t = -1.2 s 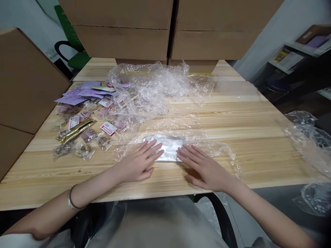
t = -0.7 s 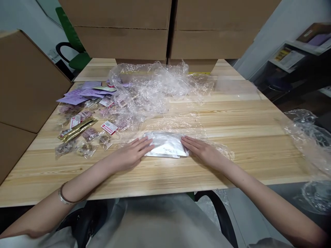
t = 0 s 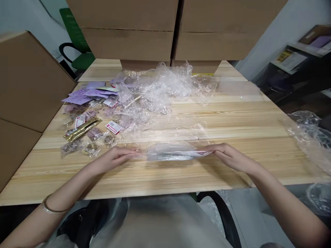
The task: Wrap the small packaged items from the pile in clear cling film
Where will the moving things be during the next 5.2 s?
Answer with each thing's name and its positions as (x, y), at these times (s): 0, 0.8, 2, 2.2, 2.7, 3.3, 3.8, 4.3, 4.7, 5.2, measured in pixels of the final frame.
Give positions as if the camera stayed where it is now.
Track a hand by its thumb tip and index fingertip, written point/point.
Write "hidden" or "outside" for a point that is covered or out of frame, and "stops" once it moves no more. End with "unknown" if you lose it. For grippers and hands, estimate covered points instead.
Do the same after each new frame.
silver foil packets with green label side: (172, 152) (174, 147) (175, 146) (173, 142) (172, 146) (176, 147) (172, 147) (167, 148) (170, 149) (172, 148)
clear cling film sheet: (172, 143) (173, 144) (174, 145) (173, 143) (177, 146) (181, 147) (162, 147) (158, 147) (163, 148) (172, 148)
left hand: (134, 156)/(142, 154) (136, 144)/(139, 146) (134, 145)/(140, 151) (137, 144)/(139, 150) (149, 148)/(152, 139) (167, 142)/(169, 131) (177, 162)/(182, 150) (140, 158)/(138, 170) (147, 151)/(149, 149) (173, 169)/(180, 148)
right hand: (210, 150)/(197, 152) (207, 138)/(199, 143) (210, 147)/(206, 152) (206, 143)/(207, 146) (204, 147)/(211, 132) (210, 145)/(217, 146) (180, 146)/(178, 143) (178, 147)/(177, 147) (189, 154)/(177, 149) (187, 161)/(176, 147)

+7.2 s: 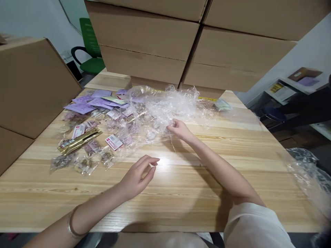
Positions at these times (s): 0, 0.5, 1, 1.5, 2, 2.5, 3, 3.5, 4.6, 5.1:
clear cling film sheet: (150, 118) (162, 183) (168, 186) (175, 175) (187, 166) (172, 176) (172, 179) (174, 185) stops
purple sachet: hidden hidden hidden hidden hidden hidden hidden (95, 105) (180, 189) (178, 185)
purple patterned sachet: hidden hidden hidden hidden hidden hidden hidden hidden (212, 173) (181, 180)
left hand: (153, 169)/(159, 164) (149, 151)/(146, 143) (155, 155)/(157, 167) (162, 139)/(144, 148) (161, 163)/(150, 171) (145, 181)/(136, 200) (109, 137)/(103, 145) (109, 108)/(113, 109) (166, 168)/(160, 172) (168, 192)/(158, 201)
right hand: (167, 127)/(170, 128) (189, 204)/(194, 203) (223, 149)/(190, 137) (214, 153)/(215, 154) (221, 122)/(220, 122) (183, 125)/(192, 106) (158, 179)/(159, 157) (159, 177)/(159, 156) (214, 155)/(215, 164) (175, 165)/(179, 165)

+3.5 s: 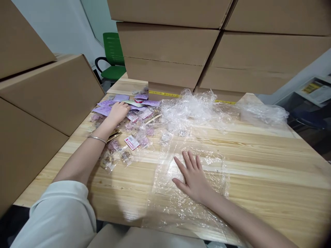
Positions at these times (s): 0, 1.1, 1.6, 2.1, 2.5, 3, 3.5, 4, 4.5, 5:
clear cling film sheet: (186, 185) (186, 185) (186, 185) (186, 185) (186, 188) (186, 170) (190, 168) (191, 164) (195, 172) (188, 180)
purple sachet: (118, 107) (198, 192) (196, 188) (201, 189) (201, 189) (201, 189) (201, 189) (198, 175) (202, 180) (197, 190)
purple patterned sachet: hidden (234, 179) (198, 183) (200, 183) (200, 183) (200, 183) (200, 183) (197, 172) (199, 177) (194, 188)
left hand: (129, 110)/(131, 112) (182, 170)/(176, 173) (184, 194)/(174, 202) (147, 179)/(161, 181) (149, 196)/(165, 184) (160, 192)/(158, 194) (164, 177)/(167, 170) (184, 183)/(198, 176) (194, 180)/(199, 177) (191, 187)/(195, 181)
right hand: (174, 179)/(174, 158) (236, 160)/(236, 170) (191, 168)/(194, 168) (245, 208)/(231, 193) (225, 222)/(216, 207) (217, 181)/(222, 192) (224, 183)/(228, 172) (206, 188)/(197, 169) (207, 184)/(199, 172) (206, 188)/(204, 183)

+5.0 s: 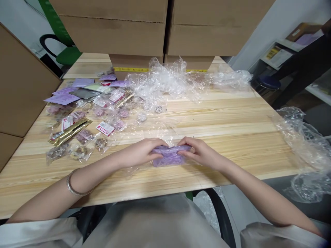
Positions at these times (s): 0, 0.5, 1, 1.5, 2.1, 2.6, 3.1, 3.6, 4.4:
clear cling film sheet: (167, 152) (166, 158) (164, 157) (163, 147) (166, 144) (158, 143) (161, 144) (166, 140) (193, 123)
purple sachet: (170, 156) (168, 162) (169, 160) (170, 146) (169, 143) (170, 144) (168, 145) (166, 141) (193, 124)
purple patterned sachet: (170, 156) (168, 162) (170, 160) (172, 145) (170, 144) (170, 144) (170, 145) (166, 141) (193, 124)
left hand: (165, 155)/(170, 149) (146, 161)/(145, 157) (149, 175)/(160, 159) (146, 144)/(144, 149) (171, 162)/(177, 149) (170, 156)/(173, 147) (134, 140)/(141, 137) (176, 157)/(181, 152) (166, 130)/(167, 124)
right hand: (179, 152)/(178, 149) (188, 155)/(184, 148) (192, 167)/(174, 153) (192, 143)/(191, 148) (195, 153)/(198, 136) (172, 141)/(173, 142) (172, 142)/(174, 144) (178, 142)/(174, 142) (201, 127)/(202, 126)

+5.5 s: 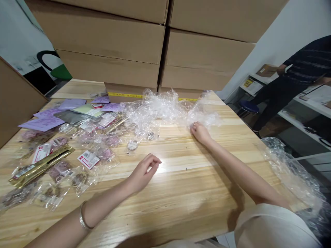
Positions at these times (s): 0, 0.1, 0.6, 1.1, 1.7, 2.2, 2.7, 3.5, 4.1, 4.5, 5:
clear cling film sheet: (203, 116) (195, 121) (159, 151) (121, 214) (134, 201) (133, 205) (151, 183) (146, 207) stops
round brown item in clear wrapper: (79, 180) (79, 180) (79, 180) (79, 180) (79, 180) (79, 180) (79, 180) (79, 180) (72, 183) (67, 183) (15, 183)
yellowish item in clear wrapper: (50, 194) (50, 194) (50, 194) hidden hidden hidden hidden hidden hidden hidden (27, 192)
left hand: (159, 163)/(160, 165) (158, 162)/(159, 162) (137, 164)/(140, 166) outside/(80, 231) (110, 181)/(103, 180) (85, 184)/(84, 177) (103, 186)/(98, 184) (69, 180)/(68, 167) (82, 183)/(77, 173) (76, 183)/(70, 176) (44, 178)/(29, 172)
right hand: (190, 128)/(190, 127) (184, 134)/(185, 128) (171, 182)/(156, 157) (151, 173)/(150, 162) (147, 176)/(151, 160) (174, 157)/(184, 141) (200, 122)/(199, 124) (144, 200)/(141, 170) (146, 195)/(142, 170) (144, 195)/(142, 169) unknown

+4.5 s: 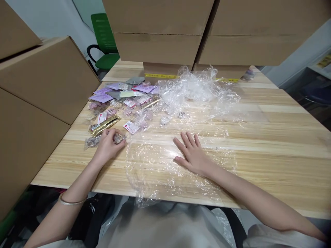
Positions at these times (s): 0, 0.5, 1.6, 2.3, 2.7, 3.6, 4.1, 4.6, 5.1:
clear cling film sheet: (176, 165) (176, 165) (176, 165) (177, 164) (178, 144) (191, 145) (192, 147) (186, 151) (184, 151)
round brown item in clear wrapper: (118, 138) (95, 127) (186, 146) (186, 146) (186, 146) (186, 146) (203, 153) (194, 160) (191, 156)
yellowish item in clear wrapper: hidden (99, 137) (175, 146) (175, 146) (175, 146) (175, 146) (190, 152) (180, 158) (178, 155)
left hand: (124, 139)/(120, 134) (110, 127)/(101, 122) (162, 165)/(162, 165) (137, 170)/(145, 167) (148, 131)/(145, 130) (156, 138)/(166, 129) (185, 162)/(198, 147) (164, 161)/(177, 158) (167, 146)/(160, 153)

